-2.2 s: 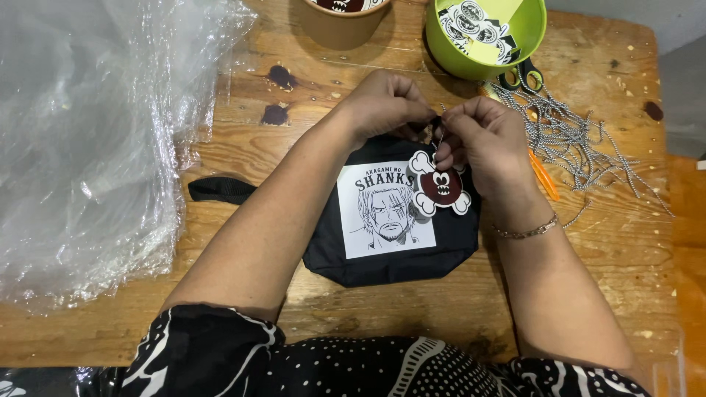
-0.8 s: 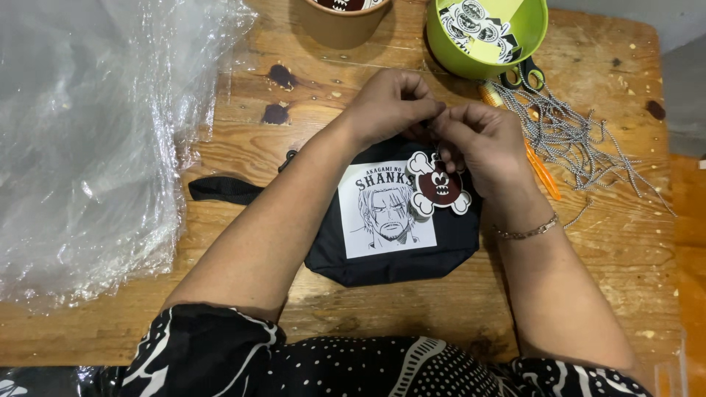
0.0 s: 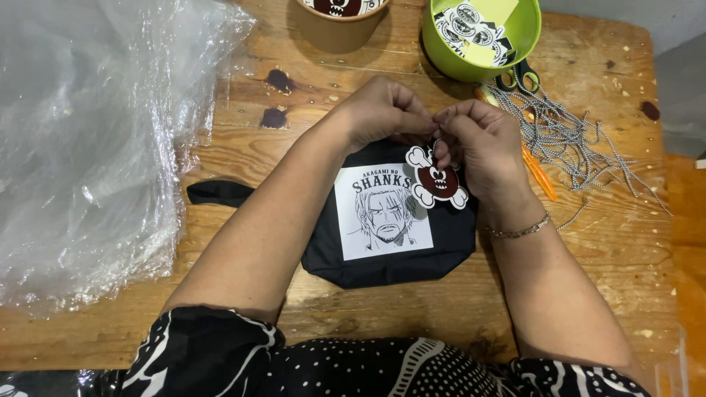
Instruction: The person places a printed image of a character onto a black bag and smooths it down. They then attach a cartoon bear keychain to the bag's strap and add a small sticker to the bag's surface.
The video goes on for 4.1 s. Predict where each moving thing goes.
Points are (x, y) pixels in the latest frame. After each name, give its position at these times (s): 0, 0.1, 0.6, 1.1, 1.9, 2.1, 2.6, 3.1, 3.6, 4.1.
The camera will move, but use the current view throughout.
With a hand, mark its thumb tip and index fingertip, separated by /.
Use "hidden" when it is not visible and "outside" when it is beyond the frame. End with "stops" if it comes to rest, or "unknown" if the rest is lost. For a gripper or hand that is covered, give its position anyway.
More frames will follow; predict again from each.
left hand: (438, 128)/(432, 122) (436, 129)/(432, 124) (438, 129)/(428, 126) (442, 122)/(432, 120) (436, 147)/(438, 133) (437, 153)/(438, 134) (432, 128)/(441, 122) (433, 135)/(439, 125) (429, 139)/(434, 122) (417, 139)/(423, 132)
right hand: (440, 119)/(437, 118) (440, 119)/(437, 117) (439, 123)/(438, 119) (441, 124)/(439, 119) (440, 141)/(440, 127) (441, 144)/(440, 130) (440, 139)/(434, 132) (438, 141)/(431, 135) (431, 163)/(432, 154) (421, 147)/(431, 135)

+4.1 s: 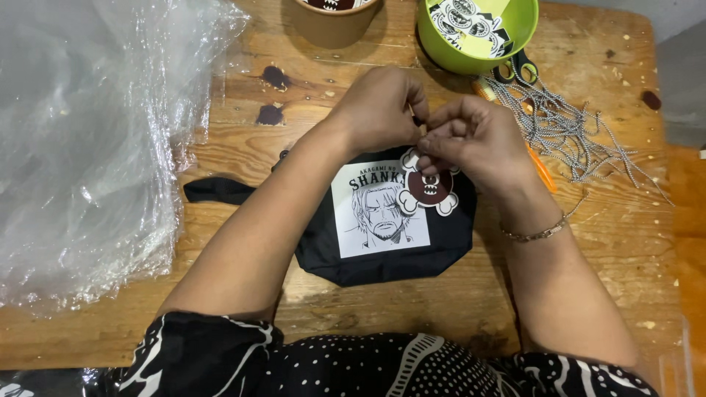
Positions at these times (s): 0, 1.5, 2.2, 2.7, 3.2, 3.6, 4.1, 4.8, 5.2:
left hand: (414, 134)/(420, 127) (420, 134)/(417, 96) (423, 157)/(430, 141) (427, 149)/(426, 136) (430, 148)/(432, 141) (426, 145)/(433, 146) (429, 145)/(430, 138) (425, 126)/(424, 125) (420, 120)/(426, 112)
right hand: (418, 142)/(428, 129) (432, 156)/(431, 156) (421, 145)/(426, 140) (426, 127)/(433, 116) (434, 133)/(438, 117) (445, 135)/(441, 117) (438, 144)/(432, 128) (428, 142)/(424, 135) (426, 134)/(424, 139)

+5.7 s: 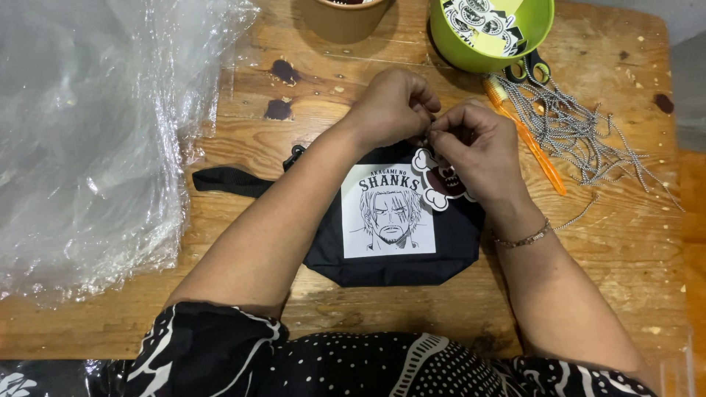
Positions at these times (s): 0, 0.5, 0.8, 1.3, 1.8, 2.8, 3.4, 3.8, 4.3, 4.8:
left hand: (421, 116)/(437, 113) (425, 118)/(441, 99) (425, 126)/(443, 98) (437, 128)/(446, 93) (453, 122)/(447, 90) (425, 136)/(412, 140) (430, 143)/(423, 140) (442, 153)/(434, 145) (437, 148)/(431, 143) (437, 150)/(422, 150)
right hand: (434, 135)/(434, 134) (437, 132)/(448, 126) (434, 125)/(437, 122) (441, 131)/(438, 130) (444, 136)/(440, 132) (441, 135)/(440, 134) (438, 133)/(439, 136) (441, 146)/(443, 141) stops

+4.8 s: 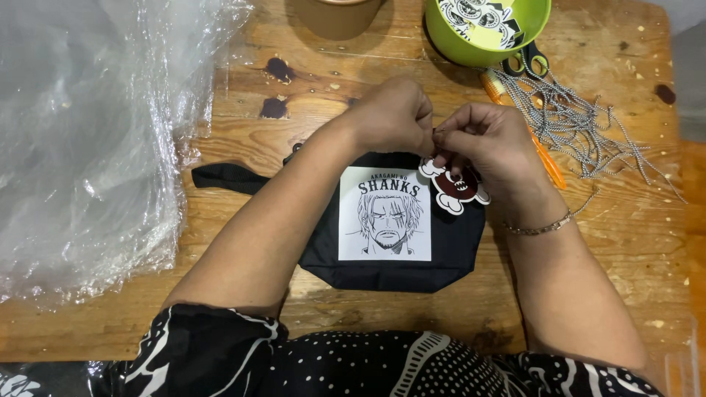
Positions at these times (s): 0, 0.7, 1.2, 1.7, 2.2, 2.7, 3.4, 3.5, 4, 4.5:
left hand: (434, 146)/(419, 146) (425, 165)/(434, 149) (432, 149)/(439, 146) (444, 124)/(441, 135) (437, 124)/(442, 137) (443, 122)/(438, 135) (439, 148)/(454, 137) (455, 162)/(458, 147) (458, 147)/(437, 150) (448, 151)/(453, 151)
right hand: (435, 144)/(440, 140) (442, 142)/(439, 134) (443, 135)/(445, 135) (453, 134)/(451, 129) (448, 133)/(442, 128) (449, 141)/(450, 136) (457, 140)/(457, 137) (458, 140)/(458, 137) (463, 137)/(458, 132) (454, 156)/(462, 153)

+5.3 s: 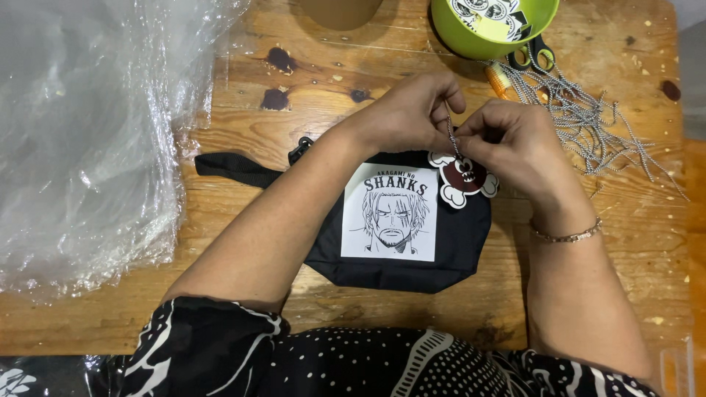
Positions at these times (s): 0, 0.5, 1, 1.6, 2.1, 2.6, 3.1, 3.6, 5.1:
left hand: (454, 152)/(456, 112) (438, 145)/(455, 105) (428, 143)/(459, 117) (470, 148)/(429, 138) (454, 149)/(447, 146) (456, 138)/(440, 141) (468, 123)/(436, 135) (463, 123)/(449, 131) (464, 142)/(457, 135)
right hand: (460, 145)/(457, 142) (459, 145)/(457, 141) (470, 148)/(469, 151) (462, 149)/(463, 147) (460, 148)/(462, 148) (457, 146)/(467, 136) (449, 136)/(462, 145) (460, 139)/(455, 144) (481, 130)/(471, 141)

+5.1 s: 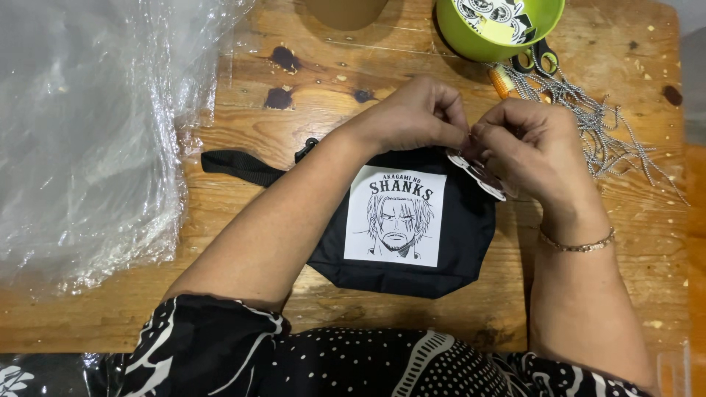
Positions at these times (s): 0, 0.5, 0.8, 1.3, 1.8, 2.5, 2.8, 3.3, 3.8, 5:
red skull-and-crossbones keychain: (479, 174) (483, 178) (480, 176) (478, 177) (477, 180) (480, 178) (478, 179) (479, 183) (457, 210) (460, 223)
left hand: (467, 144)/(461, 137) (470, 149)/(468, 136) (466, 148)/(463, 139) (468, 152)/(458, 142) (458, 147)/(455, 142) (459, 148)/(450, 137) (462, 158)/(465, 149) (456, 167)/(464, 140) (433, 237)/(451, 146) (409, 186)/(414, 168)
right hand: (484, 132)/(475, 143) (481, 134)/(478, 145) (486, 136)/(475, 144) (480, 134)/(473, 148) (455, 161)/(466, 141) (473, 152)/(470, 158) (468, 147)/(467, 156) (478, 175)/(467, 130) (471, 211)/(489, 180) (453, 151)/(449, 144)

